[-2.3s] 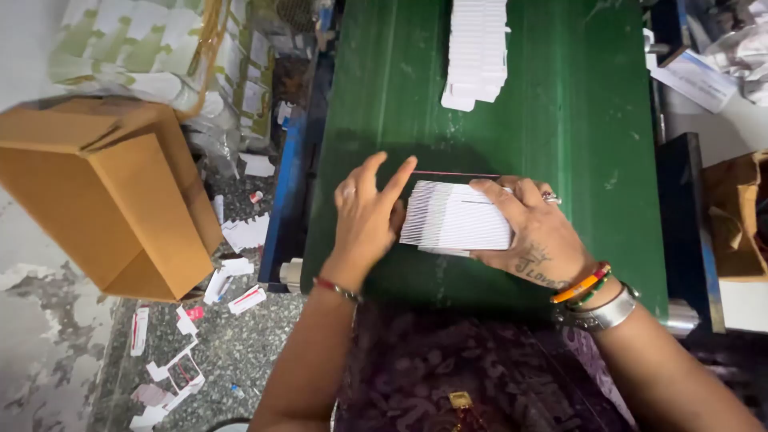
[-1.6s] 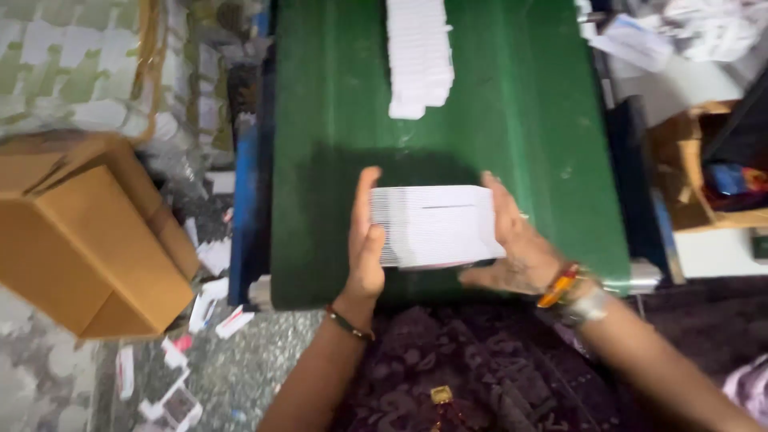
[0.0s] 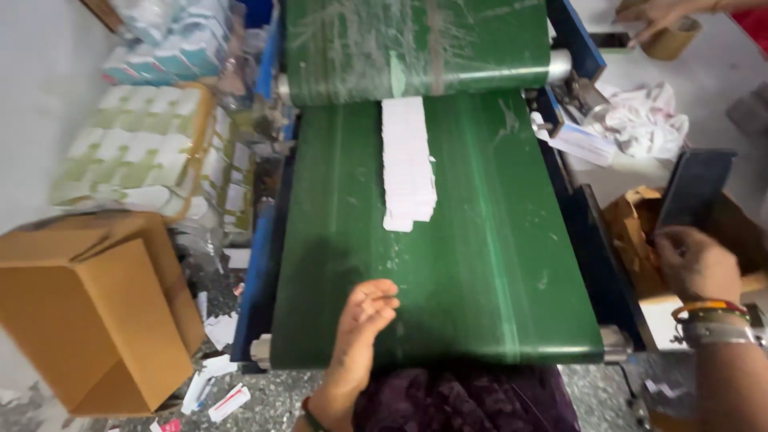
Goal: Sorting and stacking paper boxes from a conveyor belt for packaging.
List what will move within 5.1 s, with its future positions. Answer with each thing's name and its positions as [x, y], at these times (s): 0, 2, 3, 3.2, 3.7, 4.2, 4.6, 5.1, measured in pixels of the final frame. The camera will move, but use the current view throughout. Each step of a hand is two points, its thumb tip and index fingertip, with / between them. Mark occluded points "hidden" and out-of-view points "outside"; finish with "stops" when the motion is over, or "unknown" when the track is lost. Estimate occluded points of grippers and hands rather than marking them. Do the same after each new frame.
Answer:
green rubber band: hidden hidden hidden [491, 317] [478, 333] [469, 334] [465, 338] [453, 338]

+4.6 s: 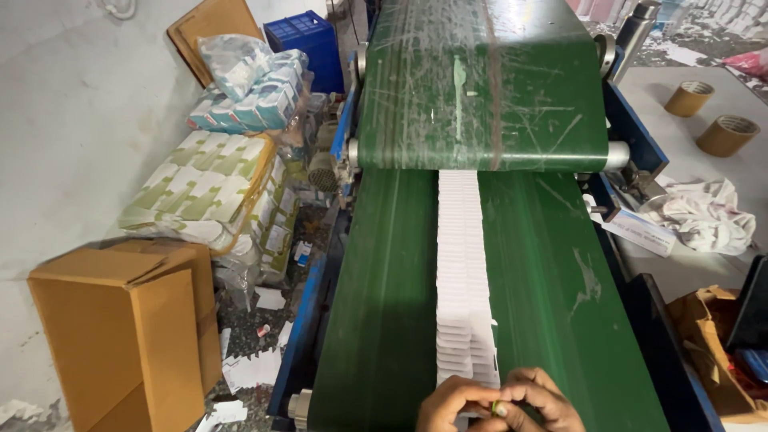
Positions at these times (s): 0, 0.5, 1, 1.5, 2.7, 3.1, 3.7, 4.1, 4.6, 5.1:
second batch of white folded cartons: [464, 282] [464, 282] [464, 282] [460, 245] [472, 235] [498, 345] [499, 367] [494, 353] [460, 293] [449, 288]
green rubber band: [496, 408] [479, 406] hidden hidden hidden hidden hidden hidden hidden hidden
left hand: [502, 417]/[494, 394] [429, 369]/[427, 362] [418, 385]/[408, 366] [439, 269]/[444, 269] [455, 253]/[453, 238] [471, 382]/[450, 323] [476, 399]/[459, 314] [485, 389]/[464, 291] [476, 354]/[495, 276] [470, 354]/[485, 276]
right hand: [501, 407]/[503, 394] [558, 409]/[539, 407] [517, 388]/[520, 375] [490, 284]/[461, 284] [492, 253]/[483, 238] [501, 355]/[491, 335] outside/[534, 376] [486, 363]/[491, 320] [446, 425]/[436, 402] [506, 321]/[517, 279]

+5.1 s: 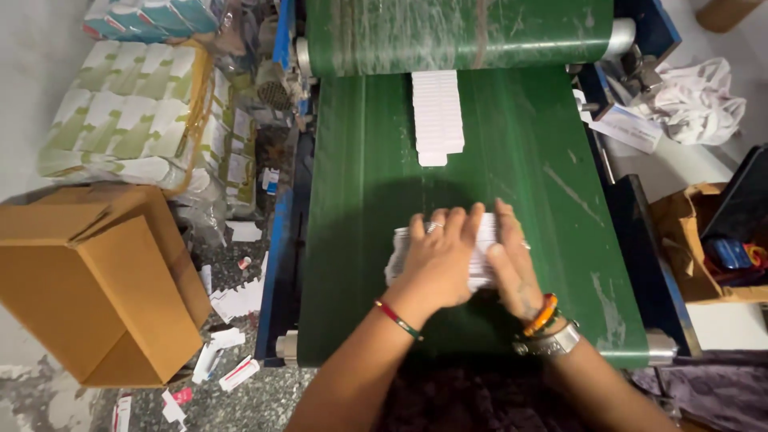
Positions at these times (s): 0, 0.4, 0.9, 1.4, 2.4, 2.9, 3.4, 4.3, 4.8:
second batch of white folded cartons: [456, 252] [453, 244] [440, 249] [436, 258] [454, 266] [611, 311] outside hidden hidden
green rubber band: hidden [519, 234] [483, 204] [470, 222] hidden hidden hidden hidden hidden
left hand: [463, 286]/[478, 208] [455, 270]/[477, 188] [475, 246]/[469, 183] [381, 290]/[379, 287] [393, 265]/[391, 222] [594, 330]/[584, 228] [397, 324]/[404, 290] [452, 343]/[457, 321] [481, 342]/[482, 312]
right hand: [500, 253]/[510, 207] [506, 253]/[514, 208] [472, 281]/[460, 205] [459, 292]/[452, 219] [486, 321]/[507, 217] [624, 374]/[600, 291] outside [667, 249]/[669, 247] [673, 240]/[669, 235]

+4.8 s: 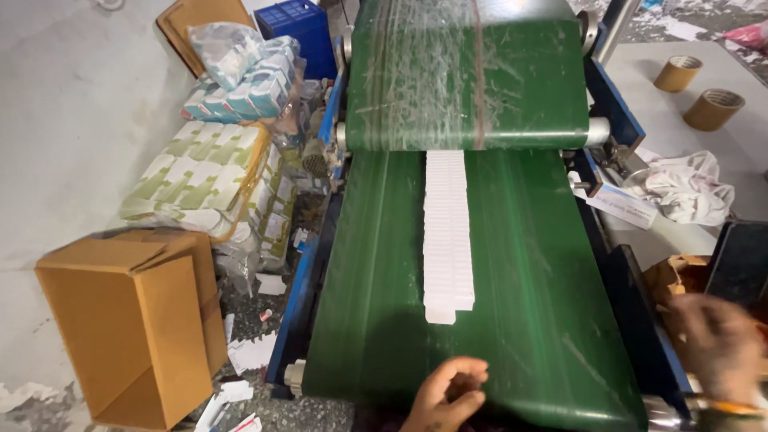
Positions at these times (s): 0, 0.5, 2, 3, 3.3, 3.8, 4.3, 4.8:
third batch of white folded cartons: [448, 235] [448, 235] [449, 202] [454, 244] [471, 318] [472, 359] [465, 290] [444, 285]
single white and green flat carton: hidden hidden hidden hidden [592, 236] [592, 236] [592, 236] [609, 229]
left hand: [481, 399]/[483, 369] [463, 367]/[457, 364] [423, 188]/[428, 191] [442, 215]/[438, 203] [458, 305]/[443, 274] [471, 388]/[455, 333] [467, 332]/[447, 260] [442, 323]/[460, 253]
right hand: [676, 309]/[672, 305] [493, 386]/[482, 384] [474, 190]/[454, 196] [469, 206]/[459, 198] [485, 256]/[464, 258] [485, 392]/[476, 362] [451, 340]/[465, 273] [578, 246]/[623, 239]

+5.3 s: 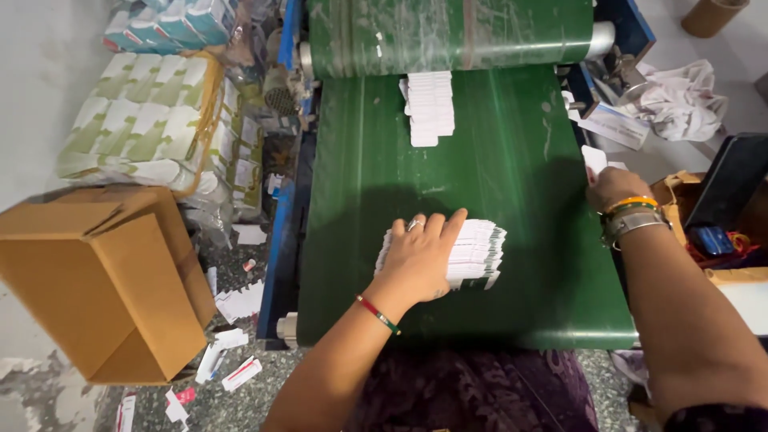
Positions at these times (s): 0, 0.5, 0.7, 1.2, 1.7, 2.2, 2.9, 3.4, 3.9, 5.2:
third batch of white folded cartons: [444, 253] [447, 254] [450, 254] [457, 266] [464, 274] [462, 279] [431, 288] [534, 270] [520, 281] [462, 261]
fourth batch of white folded cartons: [428, 108] [428, 108] [428, 108] [428, 108] [428, 108] [428, 108] [428, 108] [437, 120] [431, 135] [429, 127]
single white and green flat carton: [599, 166] [597, 183] [596, 191] [593, 216] [486, 230] hidden hidden hidden hidden hidden
single white printed flat carton: hidden hidden hidden hidden hidden hidden hidden hidden [415, 199] [388, 206]
left hand: [440, 287]/[460, 210] [444, 289]/[464, 214] [440, 287]/[468, 214] [449, 295]/[474, 227] [454, 307]/[484, 243] [469, 315]/[488, 233] [376, 213]/[387, 208] [419, 155]/[416, 165] [391, 198]/[394, 200] [455, 295]/[457, 218]
right hand: [587, 176]/[606, 187] [615, 197]/[647, 186] [623, 201]/[641, 190] [609, 167]/[603, 166] [475, 220]/[462, 202] [505, 251]/[494, 248] [451, 311]/[434, 252] [545, 302]/[554, 238] [536, 314]/[530, 245] [530, 246]/[513, 224]

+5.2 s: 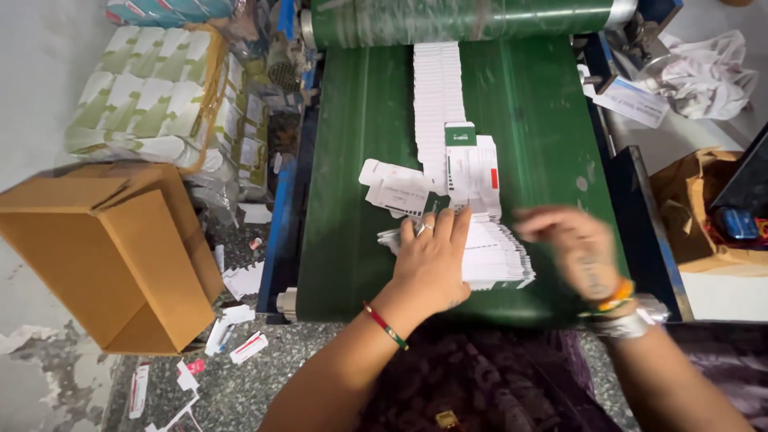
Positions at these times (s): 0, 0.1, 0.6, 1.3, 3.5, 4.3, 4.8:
third batch of white folded cartons: [468, 252] [469, 252] [466, 249] [452, 260] outside hidden hidden
fourth batch of white folded cartons: [438, 108] [438, 108] [438, 108] [438, 108] [438, 108] [457, 204] [448, 177]
left hand: [460, 287]/[464, 208] [460, 279]/[471, 199] [477, 266]/[485, 189] [404, 247]/[405, 208] unknown
right hand: [540, 239]/[523, 216] [539, 245]/[534, 214] [481, 286]/[476, 214] [469, 297]/[459, 225] outside [498, 265]/[512, 235] [473, 160]/[451, 168]

